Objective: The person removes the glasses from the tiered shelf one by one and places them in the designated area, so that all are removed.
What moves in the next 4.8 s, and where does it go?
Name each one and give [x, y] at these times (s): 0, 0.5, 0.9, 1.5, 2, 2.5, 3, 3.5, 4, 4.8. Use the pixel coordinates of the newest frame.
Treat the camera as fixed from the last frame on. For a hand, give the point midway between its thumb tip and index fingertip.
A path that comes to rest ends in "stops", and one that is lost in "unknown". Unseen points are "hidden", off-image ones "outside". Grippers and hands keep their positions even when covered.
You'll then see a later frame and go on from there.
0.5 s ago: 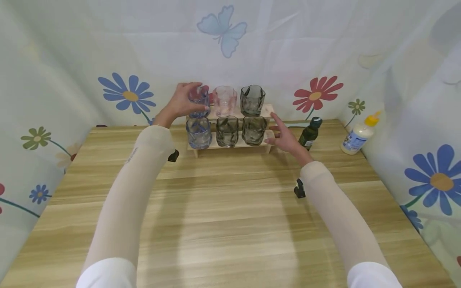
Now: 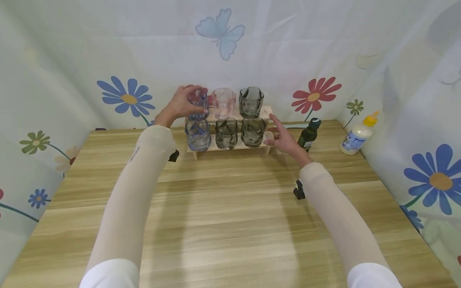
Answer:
blue-gray faceted glass: [197, 102] [197, 104] [196, 103] [187, 100] [170, 103] [153, 113] [139, 124] [127, 140] [119, 147] [113, 153]
left hand: [201, 102] [203, 103] [203, 102] [191, 97] [176, 98] [160, 109] [147, 122] [134, 135] [126, 143] [119, 148]

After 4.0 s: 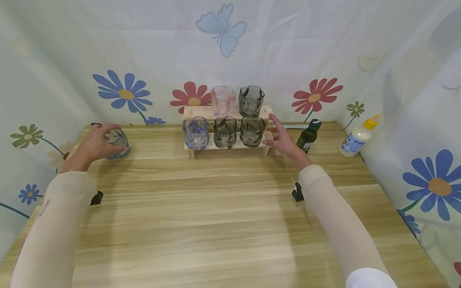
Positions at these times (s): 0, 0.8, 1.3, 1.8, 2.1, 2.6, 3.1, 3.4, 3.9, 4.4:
blue-gray faceted glass: [114, 143] [106, 150] stops
left hand: [122, 139] [115, 144] [114, 142] [121, 126] [142, 113] [176, 100] [207, 99] [216, 98] [226, 99] [230, 101]

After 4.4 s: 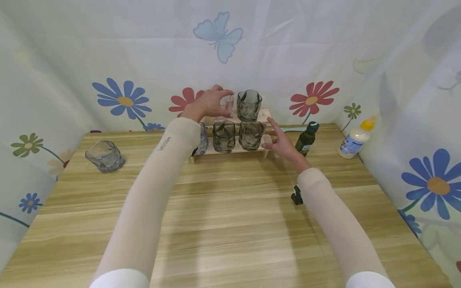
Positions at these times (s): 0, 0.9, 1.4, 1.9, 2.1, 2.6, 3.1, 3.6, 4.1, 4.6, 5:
pink faceted glass: [223, 106] [222, 107] [220, 106] [210, 100] [203, 100] [181, 106] [160, 120] [146, 134] [142, 145] [138, 152] [138, 154]
left hand: [229, 105] [229, 107] [227, 105] [217, 98] [209, 98] [187, 102] [168, 116] [155, 130] [151, 141] [147, 148] [147, 150]

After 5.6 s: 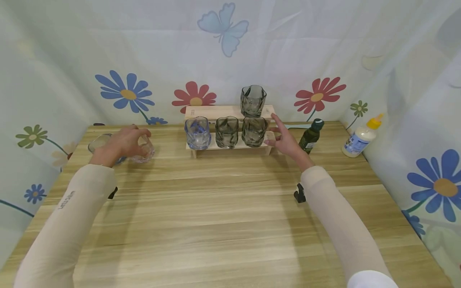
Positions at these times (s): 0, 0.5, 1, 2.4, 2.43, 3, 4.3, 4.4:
left hand: [148, 145] [147, 145] [159, 119] [242, 99] [244, 99] [255, 101] [261, 103] [261, 103]

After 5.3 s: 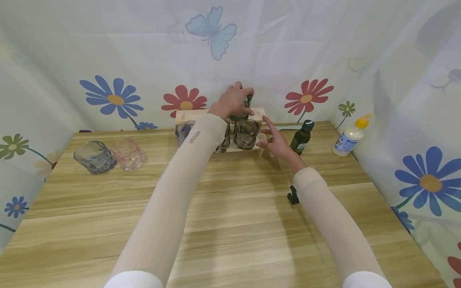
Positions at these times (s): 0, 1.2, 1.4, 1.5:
dark gray faceted glass: [241, 103] [227, 94] [221, 94] [216, 92]
left hand: [249, 107] [237, 94] [231, 93] [228, 91]

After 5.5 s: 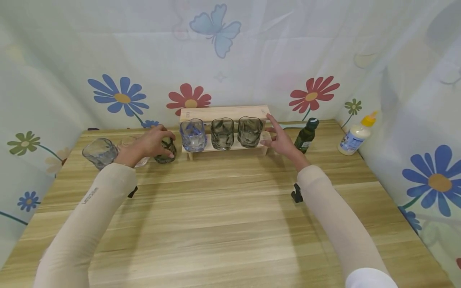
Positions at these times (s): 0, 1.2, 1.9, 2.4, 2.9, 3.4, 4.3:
left hand: [172, 148] [180, 134] [200, 137] [202, 140] stops

